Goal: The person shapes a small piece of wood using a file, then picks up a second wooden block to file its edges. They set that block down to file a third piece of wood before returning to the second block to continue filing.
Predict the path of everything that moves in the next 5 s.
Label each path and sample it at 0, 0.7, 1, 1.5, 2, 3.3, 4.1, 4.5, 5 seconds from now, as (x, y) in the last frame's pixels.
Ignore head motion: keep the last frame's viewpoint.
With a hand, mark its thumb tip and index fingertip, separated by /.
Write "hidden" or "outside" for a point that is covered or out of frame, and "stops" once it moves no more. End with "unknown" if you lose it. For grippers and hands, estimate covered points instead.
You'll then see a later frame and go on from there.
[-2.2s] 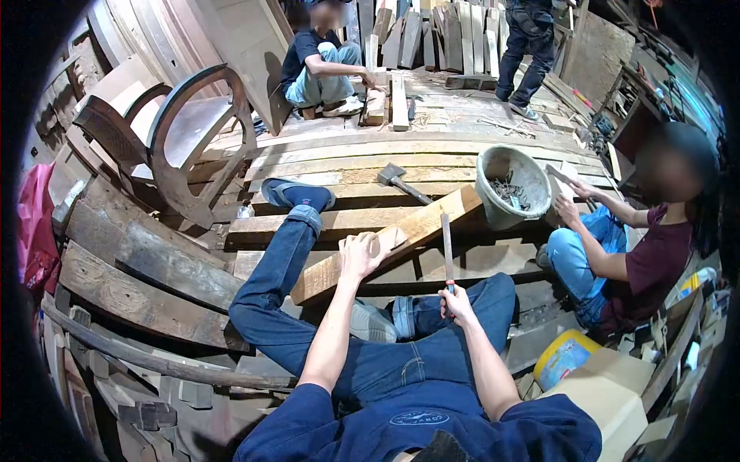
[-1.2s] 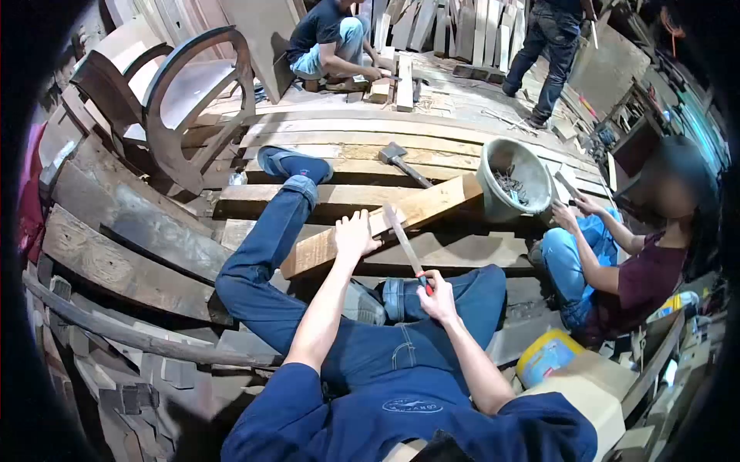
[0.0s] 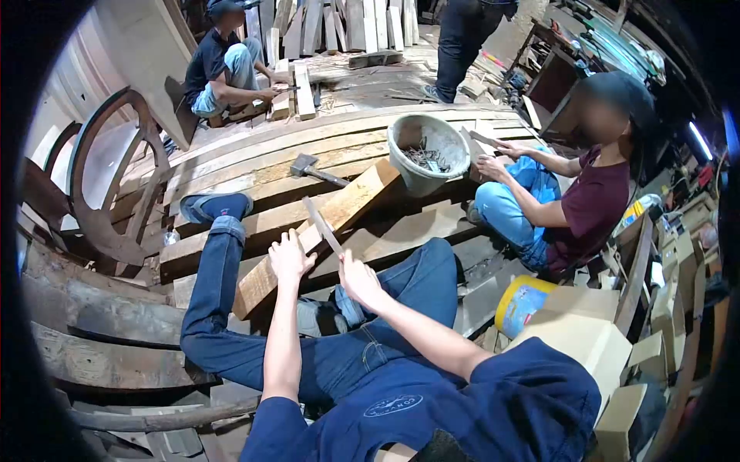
metal file with red and black handle: (328, 236) (319, 230) (331, 251) (328, 240) (326, 230) (341, 240) (315, 214) (329, 237) (334, 241)
left hand: (313, 257)/(291, 233) (313, 255)/(292, 234) (314, 254)/(291, 234) (316, 253)/(291, 233) (314, 253)/(292, 234) (316, 251)/(291, 231) (314, 238)/(291, 235) stops
right hand: (341, 264)/(349, 252) (332, 259)/(340, 245) (345, 279)/(353, 266) (342, 265)/(350, 251) (338, 257)/(347, 244) (354, 270)/(360, 261) (328, 241)/(336, 231) (342, 266)/(348, 262) (348, 269)/(353, 265)

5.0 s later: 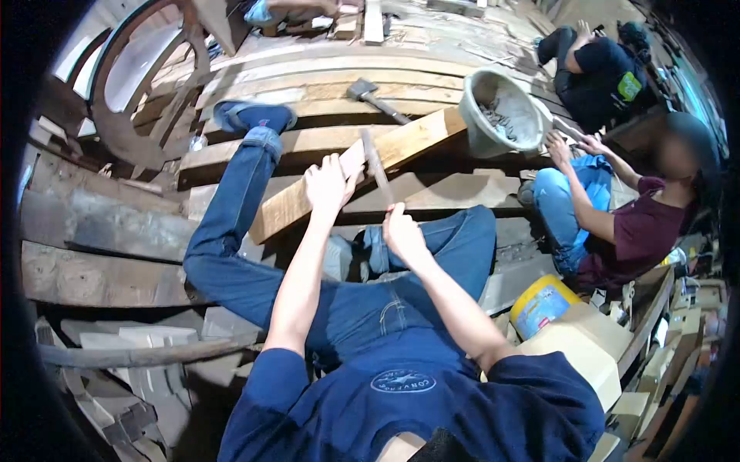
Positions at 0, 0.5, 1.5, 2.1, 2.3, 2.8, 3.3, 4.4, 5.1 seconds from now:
metal file with red and black handle: (382, 180) (381, 186) (379, 173) (390, 143) stops
right hand: (389, 214)/(395, 212) (390, 223)/(395, 220) (387, 208)/(393, 204) (399, 170)/(406, 167) (401, 164)/(411, 165) (413, 159)/(427, 157) unknown

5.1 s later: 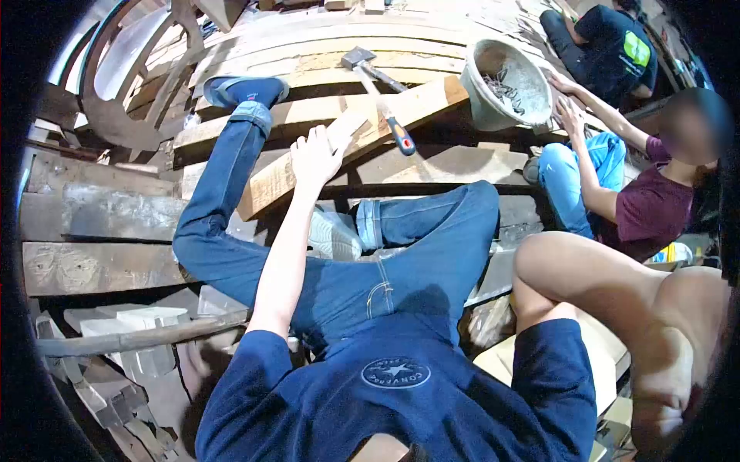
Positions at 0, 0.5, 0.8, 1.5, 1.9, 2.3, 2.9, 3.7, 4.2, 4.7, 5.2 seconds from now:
metal file with red and black handle: (384, 109) (384, 109) (384, 109) (381, 106) (380, 148) (369, 144) (369, 139) stops
small pale wooden block: (335, 133) (334, 137) (334, 138) (336, 138) (335, 137) (333, 140) (334, 138) (334, 139) (329, 152) stops
left hand: (346, 143)/(320, 134) (347, 141)/(322, 131) (349, 145)/(324, 131) (354, 150)/(327, 127) (351, 147)/(325, 130) (351, 147)/(325, 128) (350, 145)/(324, 130) (350, 147)/(322, 132) (291, 97)/(294, 96) (299, 91)/(301, 98) (306, 93)/(295, 90)

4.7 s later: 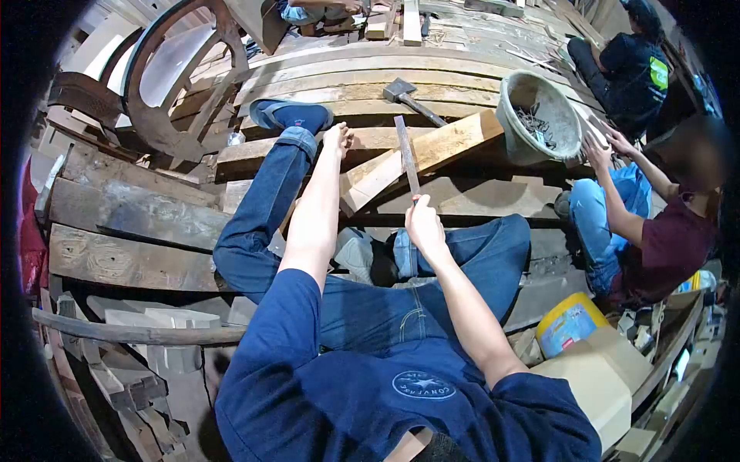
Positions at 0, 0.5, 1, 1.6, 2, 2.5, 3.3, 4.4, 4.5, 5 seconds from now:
metal file with red and black handle: (409, 166) (410, 166) (409, 166) (410, 166) (410, 166) (410, 167) (411, 167) (413, 175) (416, 185) (415, 184)
left hand: (343, 120)/(345, 126) (350, 123)/(339, 118) (346, 113)/(349, 112) (323, 117)/(333, 120) (324, 112)/(328, 118) (338, 122)/(338, 124) (326, 113)/(331, 114) (393, 186)/(375, 155) stops
right hand: (413, 206)/(420, 202) (412, 207)/(420, 203) (412, 208)/(419, 202) (411, 207)/(419, 201) (411, 208)/(419, 202) (410, 207)/(418, 202) (411, 209)/(419, 203) (421, 213)/(429, 208) (424, 227)/(432, 220) (421, 224)/(429, 217)

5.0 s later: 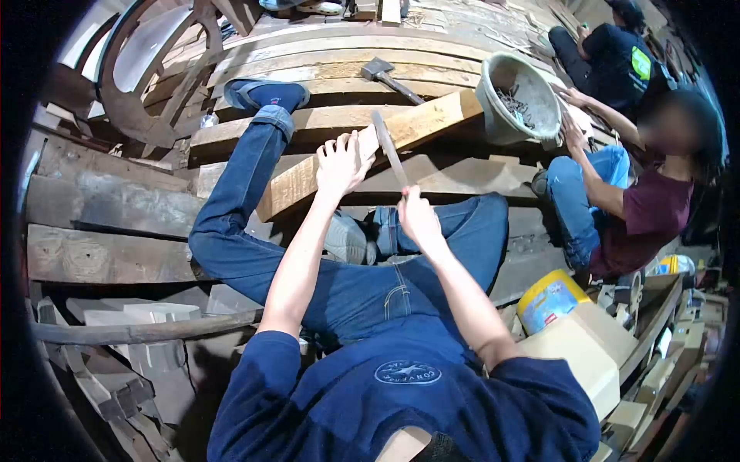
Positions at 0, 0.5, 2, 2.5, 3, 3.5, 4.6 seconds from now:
metal file with red and black handle: (394, 161) (391, 152) (390, 131) (393, 132) (400, 149) (391, 135) (391, 137)
right hand: (402, 201)/(409, 193) (398, 193)/(406, 187) (393, 168)/(399, 164) (397, 166)/(402, 165) (406, 183)/(406, 183) (398, 163)/(402, 161) (398, 172)/(403, 172)

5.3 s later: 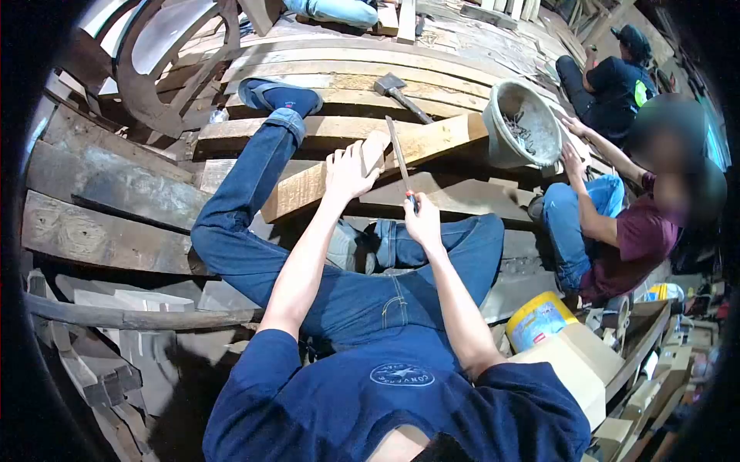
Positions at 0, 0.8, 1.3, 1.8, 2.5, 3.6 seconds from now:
metal file with red and black handle: (402, 165) (430, 181) (400, 175) (402, 187) (402, 171) (403, 186)
right hand: (407, 200)/(412, 199) (420, 211)/(423, 221) (405, 212)/(410, 207) (415, 208)/(400, 207) (406, 206)/(413, 203) (408, 221)/(415, 226)

